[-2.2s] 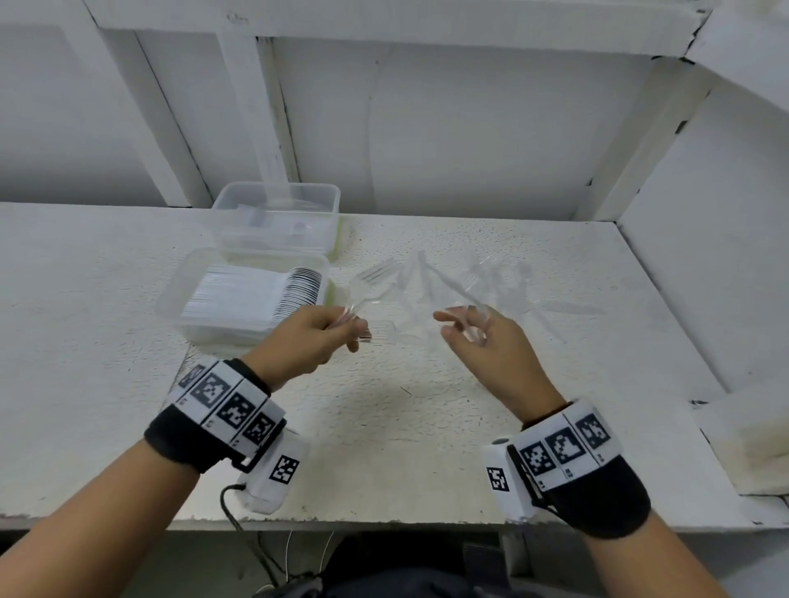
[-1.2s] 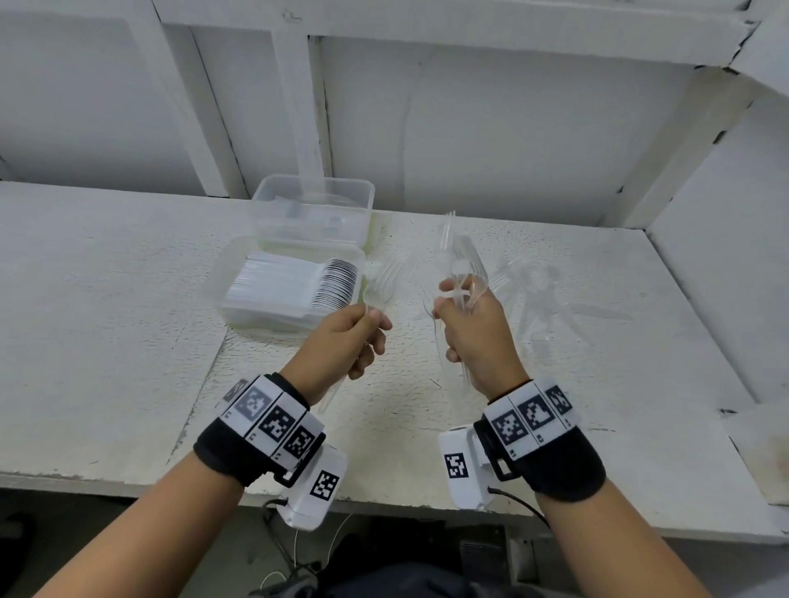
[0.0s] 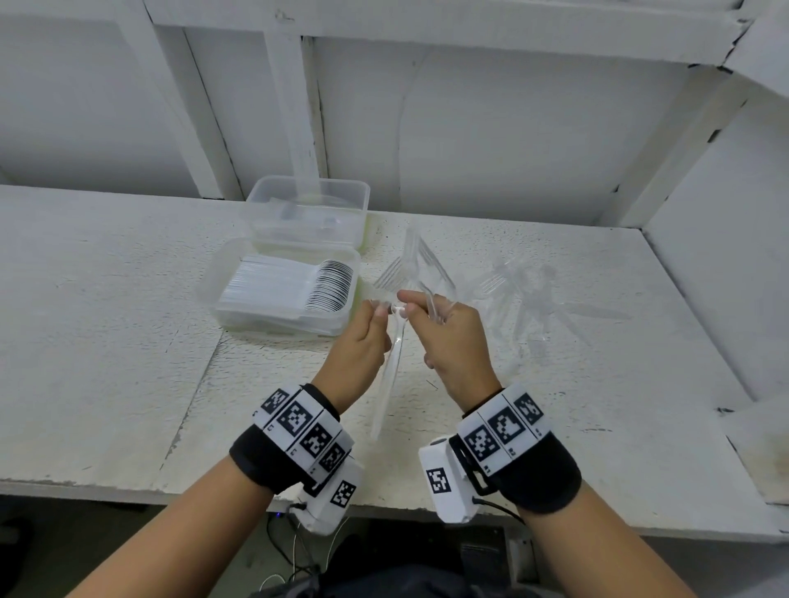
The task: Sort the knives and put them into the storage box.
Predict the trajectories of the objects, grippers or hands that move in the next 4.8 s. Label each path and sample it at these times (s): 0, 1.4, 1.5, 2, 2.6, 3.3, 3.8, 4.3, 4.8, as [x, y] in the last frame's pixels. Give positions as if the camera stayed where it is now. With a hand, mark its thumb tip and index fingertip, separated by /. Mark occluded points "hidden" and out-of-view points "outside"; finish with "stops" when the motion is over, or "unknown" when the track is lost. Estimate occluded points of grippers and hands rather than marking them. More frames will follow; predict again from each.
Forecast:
bunch of clear plastic forks: [390, 335] [373, 323] [374, 319] [377, 320] [376, 327] [387, 322] [385, 321] [398, 316] [392, 319]
bunch of clear plastic forks: [428, 293] [442, 293] [439, 296] [424, 308] [427, 305] [412, 313] [435, 293] hidden hidden
left hand: [385, 299]/[396, 318] [389, 314]/[400, 326] [392, 310]/[401, 319] [405, 300]/[401, 319] [382, 294]/[395, 309] [398, 302]/[420, 316] [398, 301]/[412, 309] [406, 304]/[428, 300] [410, 299]/[428, 304]
right hand: [410, 303]/[399, 291] [425, 293]/[432, 303] [420, 302]/[430, 311] [397, 317]/[416, 329] [404, 320]/[399, 320] [397, 319]/[396, 320] [436, 297]/[414, 292] [409, 295]/[409, 281] [413, 294]/[391, 288]

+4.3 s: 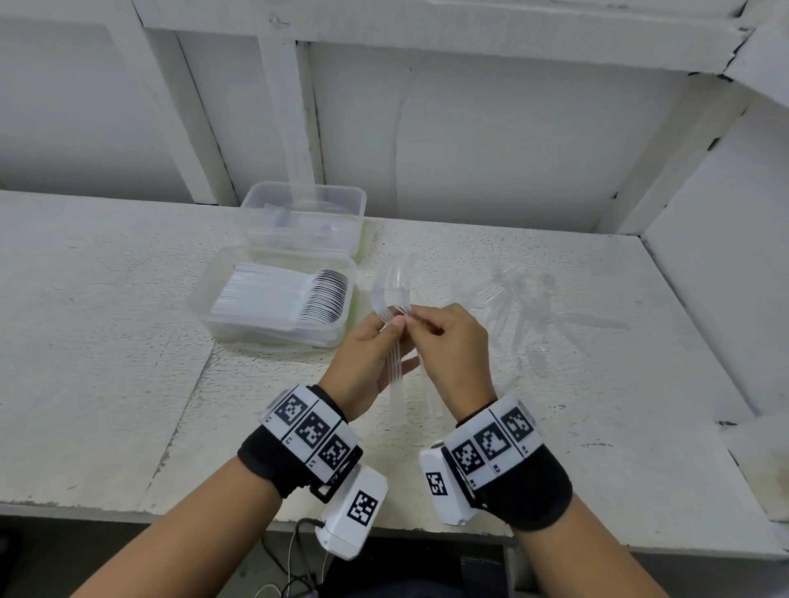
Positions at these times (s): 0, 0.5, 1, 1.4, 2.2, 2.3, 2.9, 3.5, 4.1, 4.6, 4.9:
bunch of clear plastic forks: [394, 330] [388, 333] [372, 312] [344, 289] [292, 204] [290, 209] [291, 222] [292, 225] hidden hidden hidden
left hand: [403, 317]/[425, 313] [406, 312]/[425, 318] [395, 299]/[404, 310] [376, 280]/[382, 297] [246, 192]/[241, 199] [248, 195]/[247, 206] [249, 193]/[249, 207] [249, 195]/[248, 207] [351, 159]/[357, 166] [463, 290]/[458, 293] [448, 317]/[439, 310]
right hand: [406, 309]/[406, 293] [410, 307]/[387, 300] [423, 253]/[403, 243] [379, 260]/[366, 249] [332, 194]/[328, 195] [330, 203]/[322, 200] [318, 218]/[329, 221] [316, 209]/[315, 214] [414, 217]/[408, 225] [517, 309]/[507, 317] [526, 328]/[515, 332]

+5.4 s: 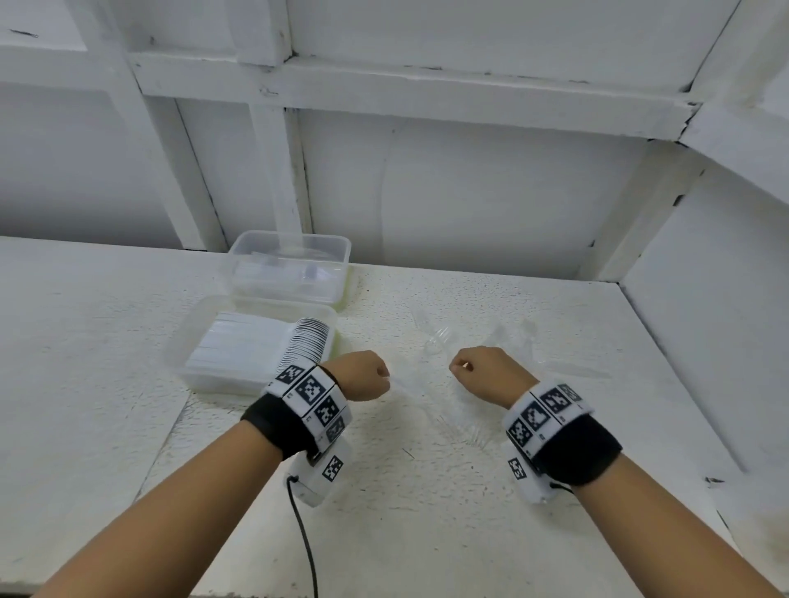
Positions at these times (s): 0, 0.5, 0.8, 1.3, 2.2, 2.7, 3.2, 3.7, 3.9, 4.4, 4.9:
bunch of clear plastic forks: [397, 376] [363, 350] [381, 345] [419, 341] [401, 381] [428, 403] [412, 373] [367, 341] [368, 345] [370, 353] [377, 373]
bunch of clear plastic forks: hidden [430, 359] [437, 356] [486, 333] [431, 340] [514, 339] [475, 354] [460, 314] [452, 322] [424, 350] [417, 349]
left hand: [386, 377]/[386, 385] [356, 350]/[365, 364] [369, 341]/[374, 354] [420, 356]/[411, 366] [378, 381]/[383, 389] [421, 415]/[426, 390] [403, 379]/[398, 378] [381, 358]/[377, 361] [386, 355]/[383, 360] [386, 352]/[387, 360] [388, 356]/[397, 374]
right hand: [455, 361]/[449, 366] [431, 391]/[436, 395] [431, 392]/[433, 395] [493, 345]/[477, 341] [432, 340]/[446, 347] [500, 327]/[498, 327] [481, 363]/[477, 347] [454, 322]/[463, 325] [432, 317]/[430, 315] [410, 336]/[413, 350] [405, 336]/[398, 338]

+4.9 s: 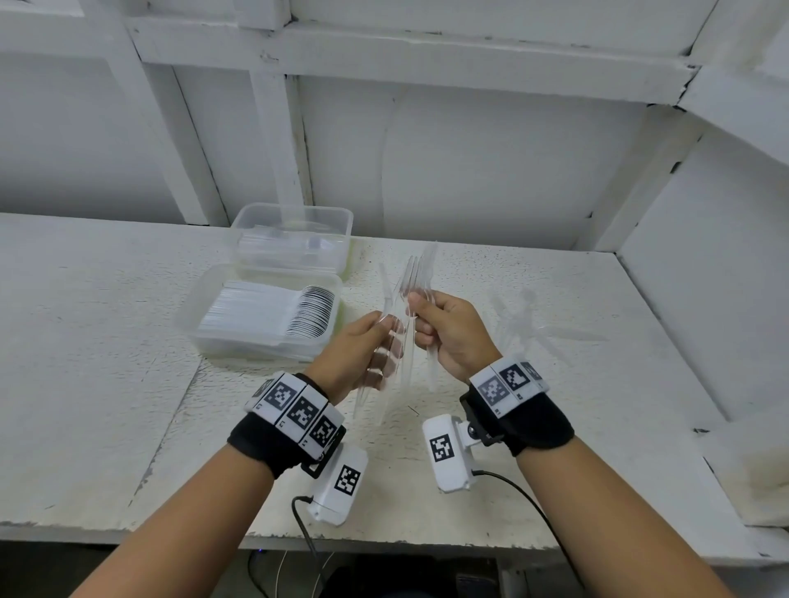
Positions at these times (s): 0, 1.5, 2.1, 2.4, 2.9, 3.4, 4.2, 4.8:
bunch of clear plastic forks: [383, 330] [385, 340] [372, 333] [381, 345] [384, 349] [378, 325] [377, 300] [346, 249]
bunch of clear plastic forks: [422, 308] [430, 315] [434, 295] [432, 305] [426, 311] [430, 307] hidden hidden
left hand: [393, 315]/[403, 332] [385, 304]/[400, 338] [389, 310]/[384, 343] [382, 326]/[394, 340] [385, 327]/[398, 345] [386, 322]/[399, 329] [384, 290]/[395, 295] [365, 247]/[367, 255]
right hand: [409, 296]/[403, 298] [407, 294]/[414, 305] [407, 288]/[424, 300] [397, 296]/[418, 303] [387, 304]/[405, 306] [433, 304]/[426, 290] [387, 288]/[379, 277] [373, 238]/[359, 232]

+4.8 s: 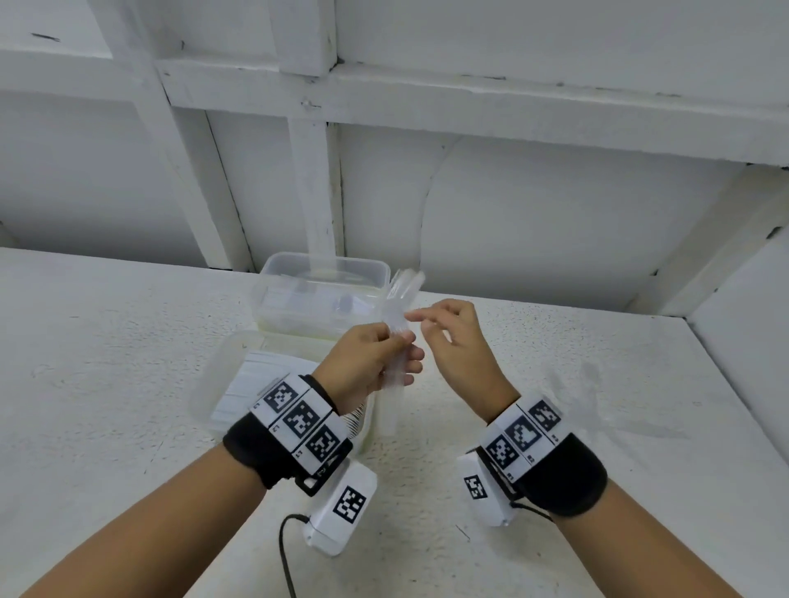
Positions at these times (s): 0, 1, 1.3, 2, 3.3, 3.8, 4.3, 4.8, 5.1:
bunch of clear plastic forks: [394, 345] [326, 261] [308, 276] [309, 291] [321, 301] hidden hidden hidden hidden
bunch of clear plastic forks: hidden hidden hidden hidden hidden hidden [564, 465] [490, 454] [471, 448]
bunch of clear plastic forks: hidden hidden hidden hidden hidden hidden hidden [544, 448] [534, 486]
left hand: [413, 331]/[415, 343] [268, 246]/[269, 256] [253, 277]/[262, 278] [256, 280]/[266, 281] [280, 239]/[288, 242] [502, 389]/[507, 387] [576, 501]/[544, 495] [490, 464]/[476, 479] [486, 431]/[474, 465]
right hand: [423, 320]/[406, 311] [377, 263]/[370, 255] [346, 273]/[336, 269] [341, 283]/[334, 282] [402, 286]/[407, 307] [571, 433]/[558, 434] [617, 497]/[601, 491] [569, 462]/[547, 442] [526, 479]/[513, 465]

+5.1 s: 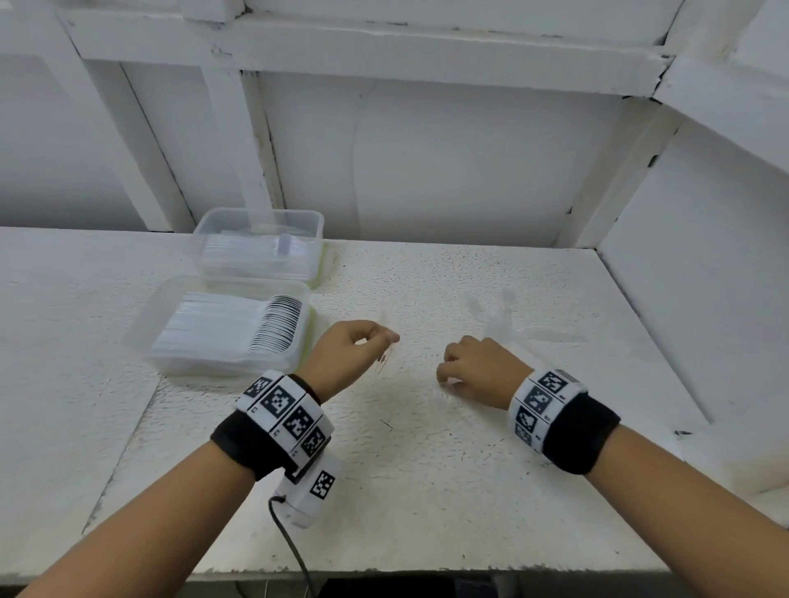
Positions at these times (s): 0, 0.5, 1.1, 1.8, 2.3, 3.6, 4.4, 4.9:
bunch of clear plastic forks: [382, 345] [395, 323] [400, 351] [482, 330] [403, 285] [499, 318] [366, 346] [333, 353]
bunch of clear plastic forks: [450, 385] [513, 301] [485, 312] [553, 317] [498, 331] [538, 322] [434, 320] [402, 330]
left hand: [394, 330]/[386, 359] [394, 332]/[398, 326] [408, 346]/[400, 359] [483, 339]/[463, 345] [405, 280]/[394, 287] [491, 324]/[480, 328] [384, 361]/[382, 373] [341, 343]/[345, 351]
right hand: [443, 379]/[435, 373] [505, 303]/[509, 299] [474, 320]/[476, 332] [538, 329]/[546, 341] [508, 336]/[514, 346] [532, 331]/[527, 333] [406, 316]/[403, 316] [377, 327]/[378, 337]

